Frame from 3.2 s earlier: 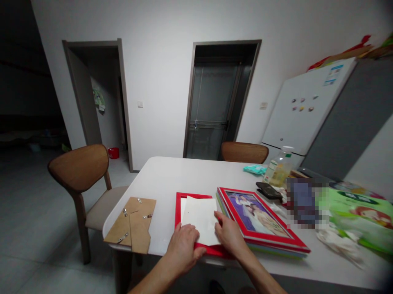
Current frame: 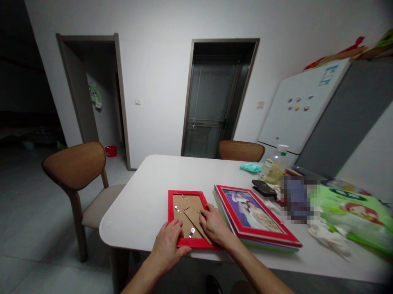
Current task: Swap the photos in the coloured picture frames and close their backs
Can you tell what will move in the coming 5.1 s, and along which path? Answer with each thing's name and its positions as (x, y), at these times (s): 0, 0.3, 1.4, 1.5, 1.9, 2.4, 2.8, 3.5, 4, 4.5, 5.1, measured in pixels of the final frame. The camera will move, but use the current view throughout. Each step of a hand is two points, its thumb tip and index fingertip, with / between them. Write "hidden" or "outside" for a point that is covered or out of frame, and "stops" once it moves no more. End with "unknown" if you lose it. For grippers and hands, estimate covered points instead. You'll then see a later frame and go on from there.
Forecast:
red picture frame: (192, 217) (191, 218) (186, 216) (186, 216) (185, 217) (184, 216) (190, 221) (228, 196) (254, 204) (230, 198) (189, 180)
photo of couple with red dress: hidden hidden hidden hidden hidden hidden hidden (226, 195) (252, 203) (229, 197) (189, 180)
red frame with purple photo: (252, 212) (252, 212) (252, 212) (252, 212) (252, 212) (252, 212) (252, 212) (252, 212) (252, 212) (233, 224) (190, 199)
light blue picture frame: (258, 243) (258, 243) (258, 243) (258, 243) (258, 243) (258, 243) (258, 243) (258, 243) (258, 243) (233, 230) (189, 203)
green picture frame: (258, 247) (258, 247) (258, 247) (258, 247) (258, 247) (258, 247) (258, 247) (258, 247) (258, 247) (233, 233) (189, 206)
left hand: (189, 251)/(185, 235) (189, 250)/(185, 233) (183, 247)/(181, 224) (183, 247)/(181, 222) (183, 250)/(181, 231) (181, 252)/(180, 235) (189, 261)/(189, 236) (223, 208)/(205, 186) (243, 226)/(234, 207) (214, 226)/(209, 198) (174, 201)/(170, 183)
right hand: (201, 214)/(199, 215) (205, 213)/(201, 216) (182, 214)/(178, 211) (180, 212)/(176, 211) (177, 211)/(174, 210) (184, 196)/(185, 198) (192, 196)/(190, 197) (229, 203)/(221, 196) (269, 204)/(263, 197) (249, 208)/(241, 203) (207, 184)/(210, 179)

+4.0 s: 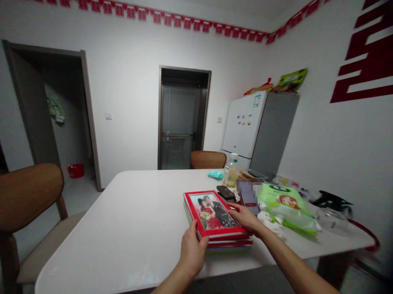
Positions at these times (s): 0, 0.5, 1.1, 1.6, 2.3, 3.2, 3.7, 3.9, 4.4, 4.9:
red picture frame: (212, 212) (193, 209) (157, 197) (147, 199) (147, 199) (168, 219) (164, 268) (163, 264) (166, 249) (165, 250)
photo of couple with red dress: (212, 212) (194, 209) (157, 197) hidden hidden hidden hidden hidden hidden hidden
brown backing board: hidden hidden hidden hidden hidden hidden (163, 266) (162, 262) (164, 249) (165, 249)
red frame with purple photo: (224, 242) (198, 236) (158, 218) (144, 202) stops
light blue picture frame: (225, 247) (202, 242) (159, 222) (146, 220) stops
green picture frame: (225, 250) (202, 245) (159, 226) (151, 232) stops
left hand: (205, 237)/(198, 218) (181, 244)/(176, 213) (141, 224)/(137, 203) (161, 196)/(147, 171) (137, 177)/(150, 203) (158, 242)/(162, 229) outside/(189, 284) outside/(189, 283) (180, 289)/(183, 265) (146, 260)/(145, 241)
right hand: (226, 209)/(223, 203) (211, 217)/(205, 213) (175, 199)/(178, 192) (157, 198)/(168, 169) (164, 176)/(160, 200) (180, 211)/(182, 199) unknown

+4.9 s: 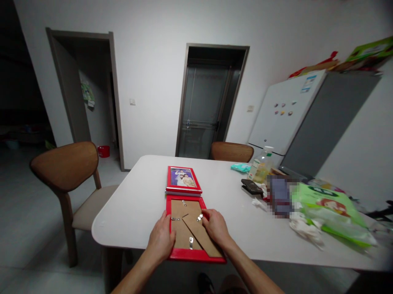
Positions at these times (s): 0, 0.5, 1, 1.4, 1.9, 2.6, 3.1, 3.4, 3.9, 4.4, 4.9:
photo of couple with red dress: hidden hidden hidden hidden hidden hidden (191, 223) (191, 223) (195, 220) (185, 205) (164, 221)
brown backing board: (190, 225) (189, 225) (186, 225) (186, 224) (189, 224) (192, 216) (155, 212) (146, 217) stops
left hand: (174, 229)/(172, 215) (172, 228)/(171, 214) (172, 229)/(171, 214) (172, 229)/(171, 214) (172, 230)/(171, 215) (176, 223)/(173, 213) (142, 211)/(142, 212) (133, 215)/(132, 216) (181, 239)/(179, 219) (188, 229)/(194, 213) (147, 232)/(148, 218)
right hand: (206, 217)/(200, 213) (175, 217)/(174, 217) (185, 206)/(185, 204) (185, 210)/(183, 202) (191, 243)/(186, 235) (193, 223)/(188, 210) (201, 216)/(199, 207) (209, 222)/(207, 210) (211, 213)/(212, 202) (206, 212)/(209, 197) (214, 217)/(212, 209)

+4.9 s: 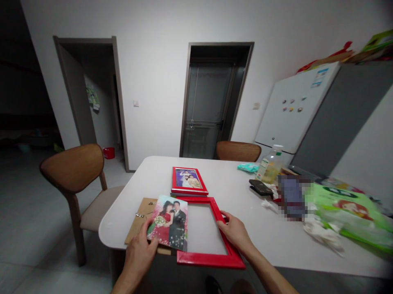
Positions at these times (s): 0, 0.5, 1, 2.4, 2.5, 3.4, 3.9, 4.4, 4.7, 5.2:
photo of couple with red dress: (170, 223) (172, 224) (173, 223) (207, 225) (205, 224) (204, 224) (202, 227) (202, 228) (203, 224) (203, 224)
brown backing board: (146, 220) (146, 220) (146, 220) (146, 220) (146, 220) (146, 220) (146, 220) (146, 220) (150, 222) (169, 216)
left hand: (153, 234)/(154, 220) (155, 239)/(155, 228) (171, 250)/(177, 229) (194, 256)/(196, 233) (193, 257)/(196, 233) (195, 258)/(196, 236) (189, 260)/(190, 233) (178, 268)/(182, 234) (136, 251)/(141, 228) (161, 242)/(164, 221)
right hand: (221, 220)/(219, 210) (221, 221)/(219, 214) (196, 222)/(192, 211) (216, 213)/(207, 204) (214, 212)/(206, 204) (210, 210)/(207, 206) (208, 212)/(211, 208) (205, 215)/(202, 210) (157, 241)/(159, 227) (186, 236)/(178, 220)

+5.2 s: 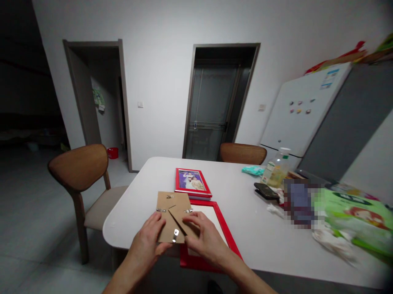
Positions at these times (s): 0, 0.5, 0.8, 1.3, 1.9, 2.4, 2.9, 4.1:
brown backing board: (174, 217) (205, 231) (205, 230) (204, 230) (205, 231) (203, 229) (204, 229) (205, 233)
left hand: (164, 243)/(167, 222) (198, 254)/(198, 238) (202, 263)/(201, 243) (207, 273)/(202, 245) (207, 274)/(202, 242) (204, 275)/(200, 246) stops
right hand: (189, 238)/(181, 222) (224, 249)/(213, 237) (219, 248)/(212, 238) (220, 228)/(215, 227) (224, 228)/(218, 229) (215, 252)/(205, 249) (208, 240)/(197, 235) (196, 209)/(194, 211)

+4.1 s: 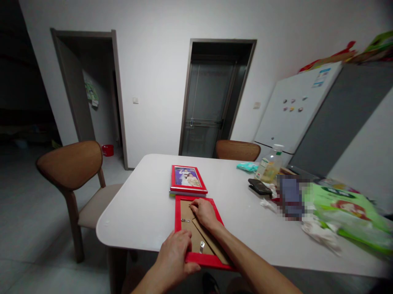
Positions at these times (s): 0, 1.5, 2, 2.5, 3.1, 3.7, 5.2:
red picture frame: (201, 230) (235, 214) (251, 218) (246, 220) stops
photo of couple with red dress: hidden (244, 209) (252, 217) (246, 219) stops
red frame with purple photo: (187, 177) (187, 177) (187, 177) (187, 177) (187, 190) (202, 229) (190, 226)
left hand: (198, 272)/(194, 242) (229, 228)/(213, 205) (240, 247)/(233, 221) (217, 229)/(210, 213) (181, 195)/(182, 195) (217, 268)/(224, 245) (189, 270)/(188, 245)
right hand: (191, 206)/(190, 208) (228, 216)/(224, 208) (259, 210)/(255, 206) (228, 199)/(225, 194) (190, 209)/(188, 203) (219, 209)/(212, 199) (197, 247)/(190, 245)

